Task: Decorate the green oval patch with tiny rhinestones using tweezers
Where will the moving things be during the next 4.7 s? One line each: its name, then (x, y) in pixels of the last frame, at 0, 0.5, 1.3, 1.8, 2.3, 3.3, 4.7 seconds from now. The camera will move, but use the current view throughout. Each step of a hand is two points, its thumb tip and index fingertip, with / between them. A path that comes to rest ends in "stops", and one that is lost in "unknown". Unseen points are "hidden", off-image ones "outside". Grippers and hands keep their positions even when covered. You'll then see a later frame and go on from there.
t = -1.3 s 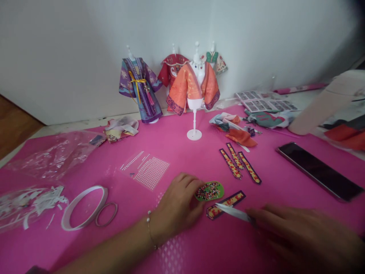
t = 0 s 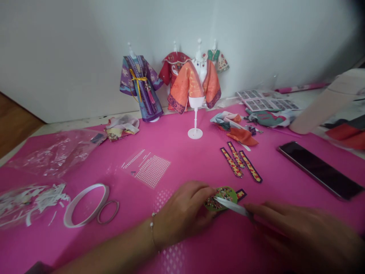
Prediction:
green oval rhinestone patch: (220, 199) (220, 199) (221, 200) (221, 200) (220, 200) (207, 185) (210, 186)
red-handled scissors: (252, 215) (251, 215) (252, 217) (252, 216) (252, 216) (255, 229) (253, 231)
left hand: (218, 206)/(220, 193) (217, 206)/(220, 193) (217, 207)/(220, 195) (216, 208)/(221, 194) (218, 208)/(220, 195) (196, 191)/(205, 184) (207, 206)/(215, 188)
right hand: (267, 220)/(245, 214) (265, 222)/(245, 213) (268, 221)/(246, 218) (266, 219)/(244, 217) (267, 220)/(245, 217) (270, 232)/(247, 229) (267, 232)/(245, 229)

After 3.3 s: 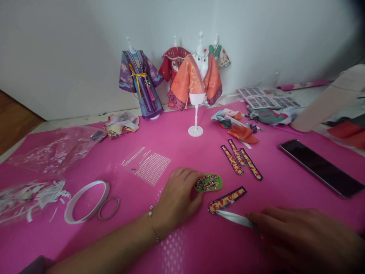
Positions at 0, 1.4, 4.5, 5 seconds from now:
left hand: (196, 188)/(205, 182) (207, 203)/(215, 185) (201, 178)/(201, 182) (199, 178)/(201, 186)

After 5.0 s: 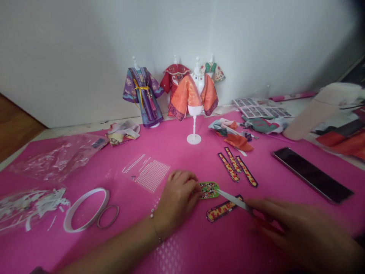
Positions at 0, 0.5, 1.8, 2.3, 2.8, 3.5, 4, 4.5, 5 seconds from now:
green oval rhinestone patch: (206, 190) (206, 190) (211, 196) (212, 197) (213, 198) stops
red-handled scissors: hidden (252, 209) (256, 223) (256, 224) (258, 228) (259, 230) (260, 227) stops
left hand: (198, 185)/(199, 193) (200, 197)/(207, 188) (209, 199)/(213, 191) (209, 201)/(214, 192) (218, 203)/(215, 192) (222, 209)/(217, 194) (216, 205)/(216, 194) (215, 204)/(215, 193) (217, 206)/(215, 193)

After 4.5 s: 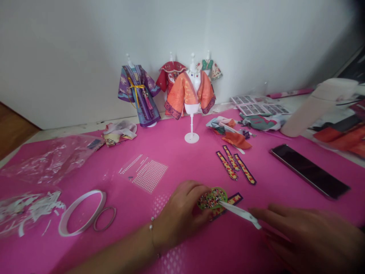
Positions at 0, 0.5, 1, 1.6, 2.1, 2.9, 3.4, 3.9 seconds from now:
green oval rhinestone patch: (212, 199) (212, 199) (212, 198) (205, 190) stops
red-handled scissors: (258, 225) (257, 224) (257, 224) (255, 232) (254, 237) stops
left hand: (213, 204)/(214, 193) (216, 205)/(214, 192) (213, 204)/(213, 192) (200, 194)/(205, 186) (200, 201)/(207, 185) (205, 215)/(213, 188) stops
right hand: (268, 231)/(248, 220) (267, 230)/(246, 220) (268, 225)/(246, 220) (271, 238)/(249, 231) (273, 240)/(247, 237) stops

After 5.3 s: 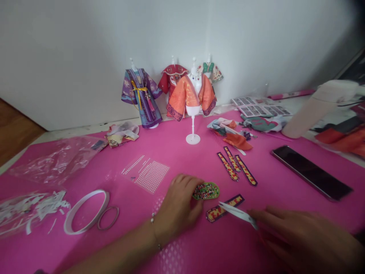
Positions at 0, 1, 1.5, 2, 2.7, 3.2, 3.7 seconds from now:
green oval rhinestone patch: (205, 191) (209, 191) (205, 186) (204, 185) (207, 189) (207, 190) (227, 219)
red-handled scissors: (255, 224) (255, 220) (256, 219) (257, 219) (257, 220) (258, 212) (256, 217)
left hand: (196, 199)/(206, 188) (203, 199)/(203, 181) (197, 194)/(197, 174) (195, 193)/(197, 173) (200, 198)/(203, 180) (199, 197)/(204, 182) (215, 229)/(224, 201)
right hand: (267, 227)/(247, 223) (266, 230)/(246, 219) (266, 229)/(247, 213) (264, 228)/(245, 211) (263, 230)/(244, 213) (263, 228)/(247, 210) (256, 224)/(242, 210)

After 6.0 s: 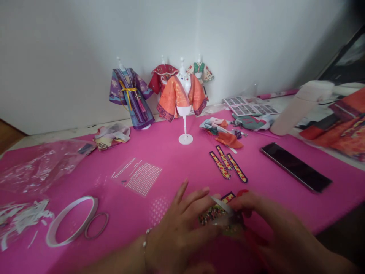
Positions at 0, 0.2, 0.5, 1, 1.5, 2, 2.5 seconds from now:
red-handled scissors: (241, 221) (240, 222) (240, 222) (234, 225) (238, 222) (242, 211) (250, 215)
left hand: outside/(223, 227) (217, 270)/(226, 224) (206, 240)/(220, 215) (203, 224)/(207, 226) (216, 245)/(212, 209) (211, 231)/(209, 208) (212, 231)/(207, 208)
right hand: (242, 216)/(230, 212) (246, 219)/(230, 213) (241, 216)/(228, 216) (238, 225)/(224, 220) (223, 224)/(216, 202) (248, 216)/(232, 205) (262, 217)/(235, 207)

